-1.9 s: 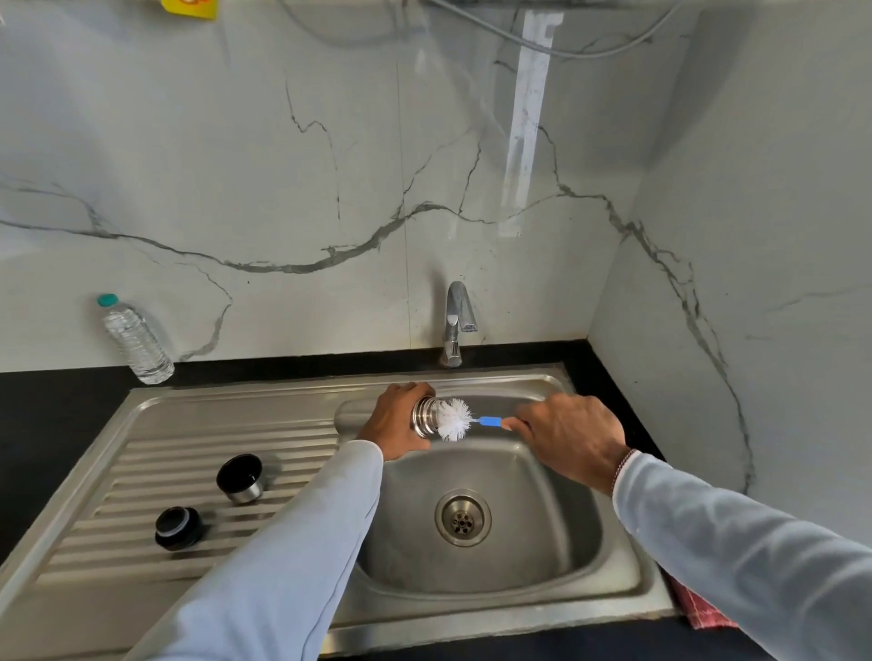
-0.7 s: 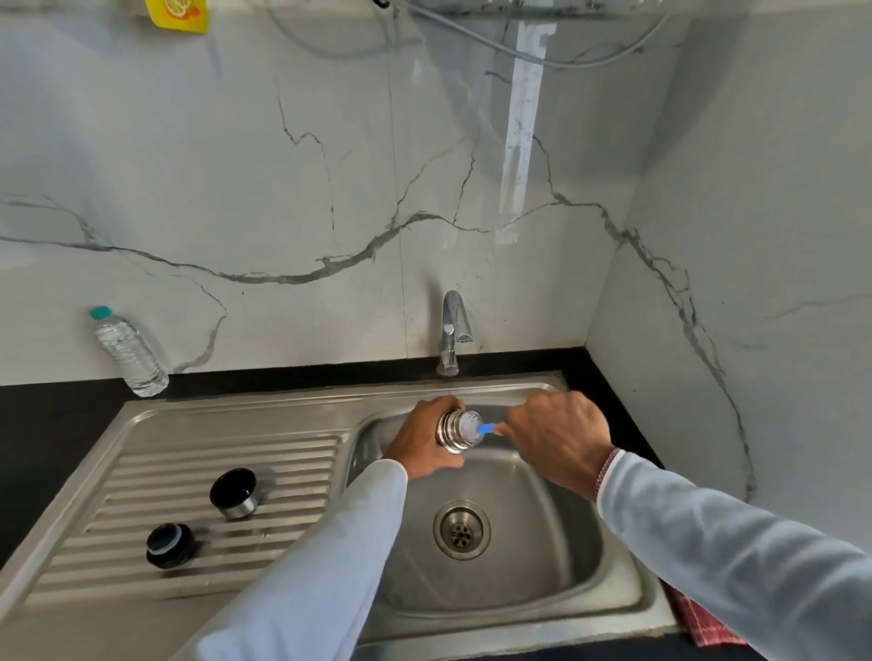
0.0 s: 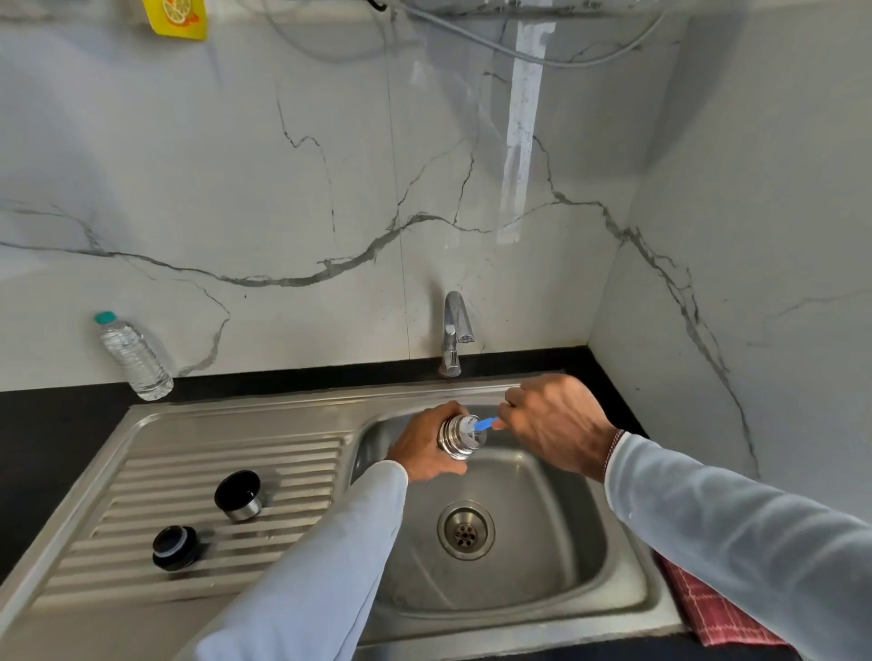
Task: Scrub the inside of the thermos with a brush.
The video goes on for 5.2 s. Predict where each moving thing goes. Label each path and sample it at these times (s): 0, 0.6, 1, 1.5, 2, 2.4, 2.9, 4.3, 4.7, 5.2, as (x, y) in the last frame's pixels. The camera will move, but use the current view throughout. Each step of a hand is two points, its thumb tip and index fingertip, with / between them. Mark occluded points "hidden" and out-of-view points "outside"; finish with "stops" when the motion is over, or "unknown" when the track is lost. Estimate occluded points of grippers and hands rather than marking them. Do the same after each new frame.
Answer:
stainless steel thermos: (439, 438) (442, 439) (431, 434) (427, 435) (421, 431) (438, 433) (416, 432) (392, 413) (390, 404) (377, 398)
blue and white bottle brush: (484, 425) (486, 429) (491, 416) (496, 421) (508, 423) (500, 427) (514, 418) (520, 416) (518, 414) (497, 394)
left hand: (465, 470)/(466, 425) (465, 473)/(468, 429) (453, 468)/(456, 424) (450, 467)/(452, 420) (448, 461)/(446, 419) (460, 463)/(461, 414) (442, 462)/(441, 415) (436, 447)/(437, 397) (433, 440)/(435, 388) (418, 426)/(418, 380)
right hand: (530, 427)/(541, 429) (526, 432)/(538, 432) (521, 422)/(554, 419) (508, 414)/(539, 420) (521, 410)/(548, 412) (510, 415)/(539, 412) (554, 406)/(584, 415) (601, 410)/(595, 403) (577, 432)/(581, 421) (574, 413)/(560, 406)

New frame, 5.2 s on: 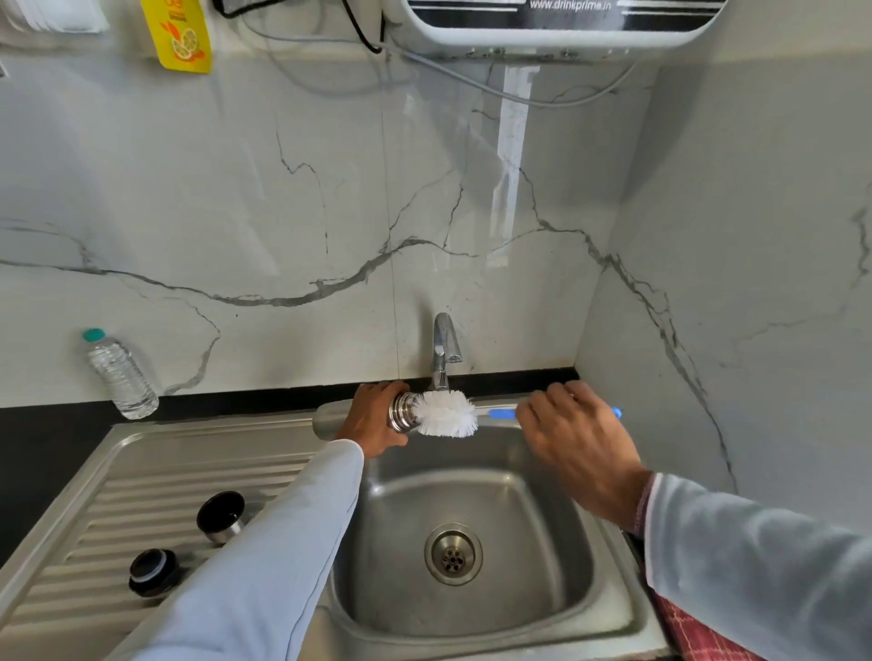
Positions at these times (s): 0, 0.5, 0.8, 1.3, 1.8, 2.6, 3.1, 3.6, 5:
stainless steel thermos: (365, 417) (368, 420) (358, 415) (365, 402) (367, 409) (370, 402) (349, 395) (359, 401) (318, 442)
blue and white bottle brush: (484, 413) (481, 436) (496, 427) (497, 430) (514, 408) (518, 411) (514, 406) (525, 402) (371, 388)
left hand: (406, 446)/(407, 400) (407, 455)/(411, 409) (399, 444)/(401, 398) (402, 442)/(406, 395) (410, 441)/(409, 397) (410, 432)/(412, 393) (389, 427)/(390, 387) (383, 433)/(381, 392) (338, 433)/(318, 399)
right hand: (558, 432)/(544, 425) (478, 435)/(474, 458) (498, 436)/(493, 417) (488, 429)/(488, 453) (534, 417)/(519, 419) (533, 409)/(507, 396) (527, 399)/(534, 436) (543, 399)/(553, 433) (404, 399)/(387, 394)

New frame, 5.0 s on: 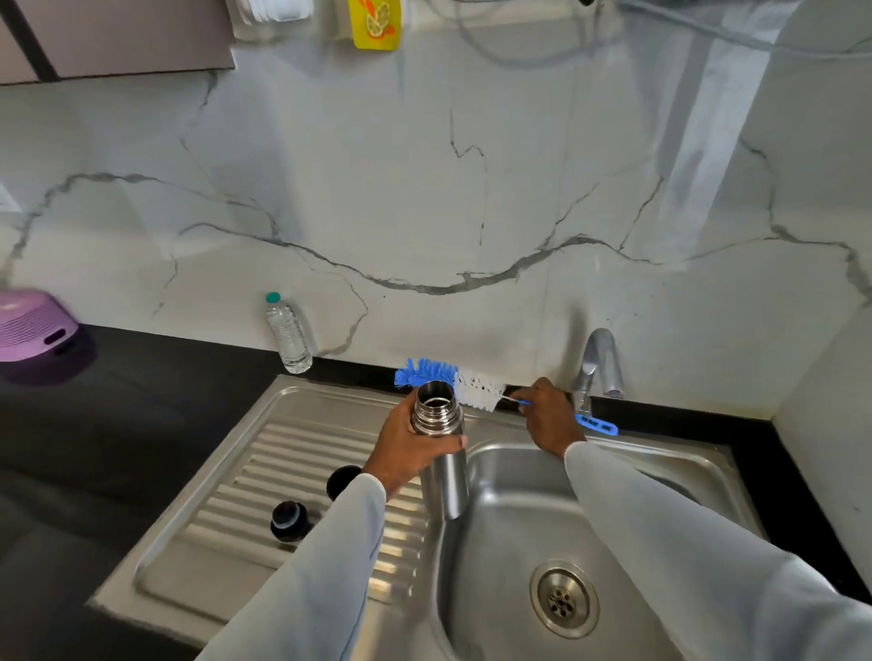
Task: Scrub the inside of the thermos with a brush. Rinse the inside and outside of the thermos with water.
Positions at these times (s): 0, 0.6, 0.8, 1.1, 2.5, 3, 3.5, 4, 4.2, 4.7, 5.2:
stainless steel thermos: (443, 452) (420, 443) (429, 444) (454, 449) (645, 579) (626, 538) (624, 497) (624, 527) (631, 544) (594, 480) (586, 460)
blue and white bottle brush: (501, 395) (463, 381) (462, 377) (458, 388) stops
chrome tap lever: (586, 382) (586, 382) (586, 382) (586, 382) (586, 382) (586, 382) (582, 387) (565, 404) stops
left hand: (464, 449)/(450, 406) (441, 444)/(431, 406) (447, 446)/(437, 410) (473, 451)/(465, 411) (527, 513)/(505, 497) (561, 437)/(556, 427) (587, 399)/(585, 401) (562, 403)/(559, 409) (561, 409)/(556, 417) (567, 505)/(573, 467) (572, 511)/(559, 471)
right hand: (536, 417)/(518, 406) (489, 387)/(479, 381) (490, 386)/(487, 377) (498, 429)/(485, 404) (613, 576)/(652, 572) (597, 512)/(606, 525) (609, 471)/(601, 488) (598, 489)/(613, 518) (601, 518)/(628, 532) (599, 499)/(625, 461) (601, 476)/(613, 431)

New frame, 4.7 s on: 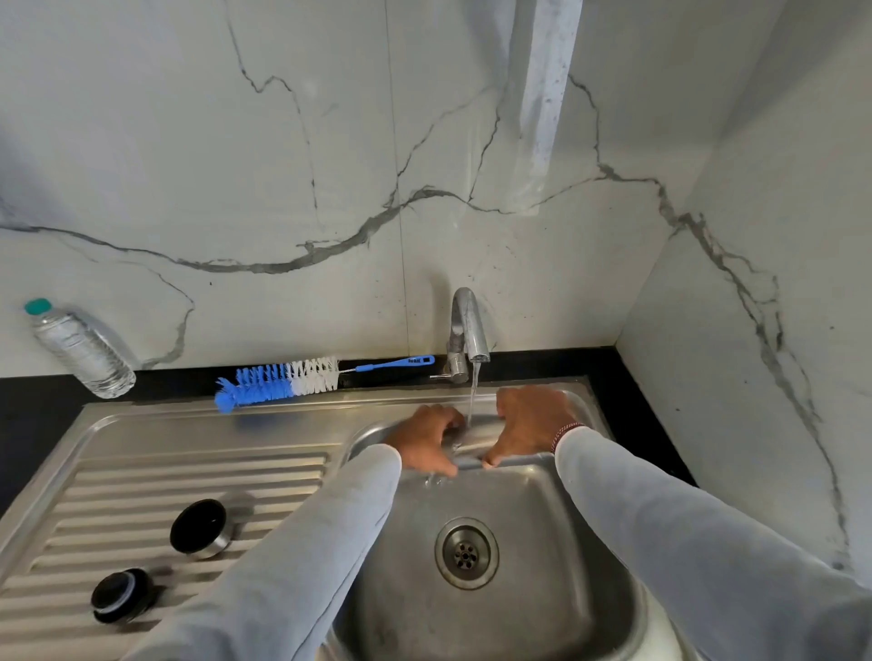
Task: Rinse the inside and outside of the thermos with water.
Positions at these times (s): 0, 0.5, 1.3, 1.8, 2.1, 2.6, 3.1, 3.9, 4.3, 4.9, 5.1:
stainless steel thermos: (477, 442) (467, 425) (463, 424) (462, 424) (470, 420) (466, 422) (449, 420) (459, 433) (473, 437) (460, 430) (454, 439)
left hand: (455, 473)/(457, 431) (461, 477)/(445, 438) (480, 438)/(467, 401) (497, 431)/(465, 391) (491, 422)/(467, 381) (465, 400)/(446, 384) (414, 400)/(401, 392) (481, 430)/(453, 381) (504, 417)/(469, 376) (408, 447)/(410, 453) (416, 476)/(425, 482)
right hand: (481, 463)/(502, 417) (480, 441)/(487, 391) (451, 421)/(474, 368) (449, 405)/(492, 372) (484, 458)/(469, 379) (468, 462)/(480, 408) (495, 478)/(500, 436) (458, 476)/(468, 428) (463, 467)/(478, 409) (501, 426)/(502, 404) (469, 423)/(479, 386)

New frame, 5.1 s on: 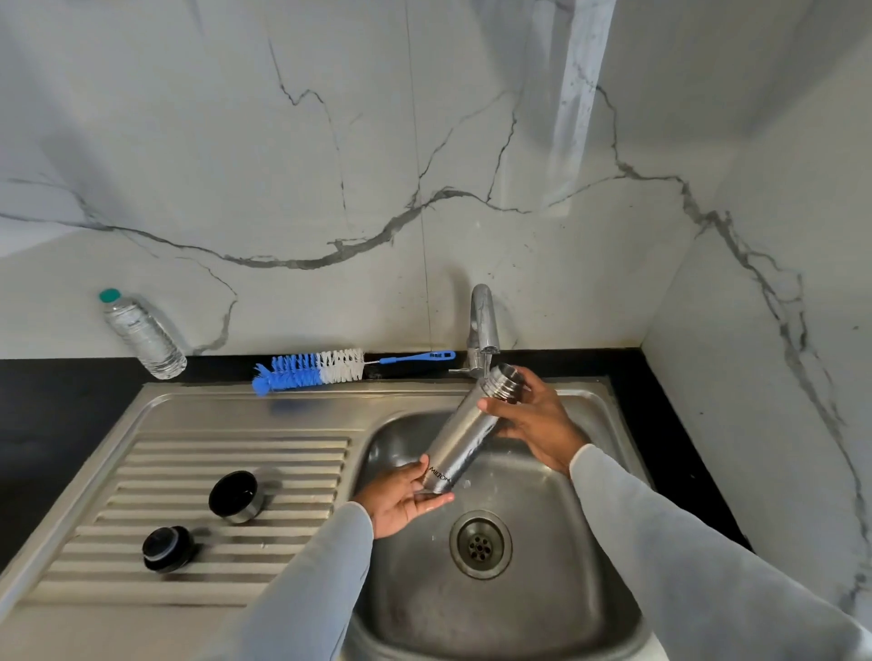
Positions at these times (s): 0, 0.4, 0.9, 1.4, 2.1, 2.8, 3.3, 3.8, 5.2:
stainless steel thermos: (467, 429) (474, 433) (480, 430) (483, 442) (479, 429) (475, 474) (461, 527) (445, 523) (296, 470)
left hand: (431, 463)/(440, 470) (489, 462)/(470, 428) (494, 452)/(475, 426) (446, 465)/(437, 413) (428, 467)/(421, 417) (462, 488)/(443, 433) (478, 547)/(452, 517) (479, 520)/(443, 504) (317, 527)/(293, 463)
right hand: (480, 413)/(492, 379) (459, 422)/(473, 389) (457, 434)/(478, 390) (461, 445)/(480, 404) (455, 429)/(482, 397) (465, 440)/(484, 438) (472, 470)/(487, 503) (471, 473)/(464, 525) (289, 546)/(306, 475)

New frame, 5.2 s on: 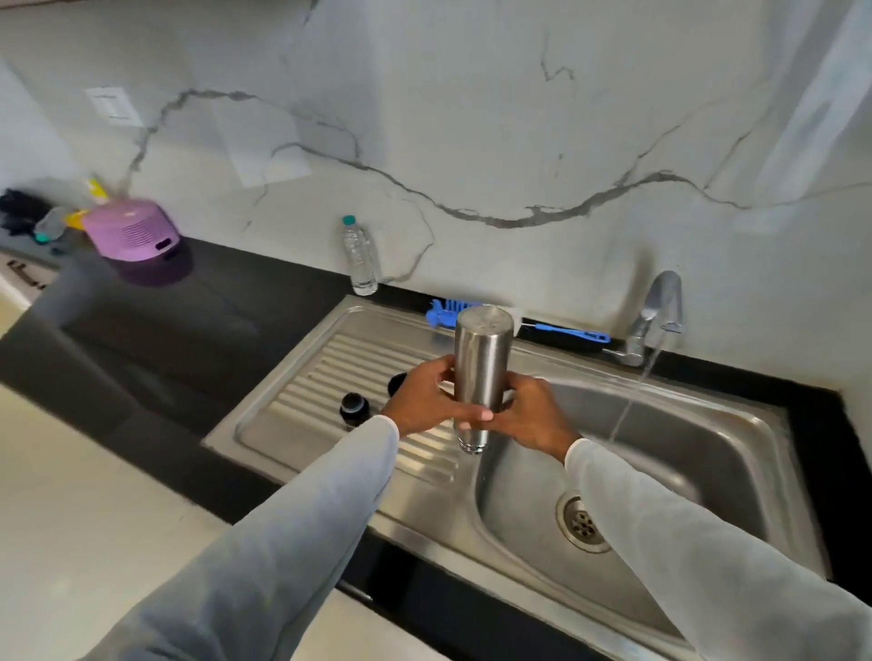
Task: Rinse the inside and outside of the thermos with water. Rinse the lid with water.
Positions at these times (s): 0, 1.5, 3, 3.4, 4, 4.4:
stainless steel thermos: (480, 375) (256, 400) (281, 404) stops
black thermos stopper lid: (354, 409) (354, 409) (600, 410) (642, 390) (648, 388) (650, 385)
left hand: (492, 418)/(474, 371) (284, 427)/(265, 390) (537, 427)/(519, 406) (572, 396)/(580, 395) (611, 400)/(602, 386) (649, 417)/(649, 382)
right hand: (464, 427)/(480, 385) (368, 424)/(372, 400) (580, 424)/(603, 401) (624, 403)/(647, 380) (639, 394)/(654, 379) (655, 388)/(649, 381)

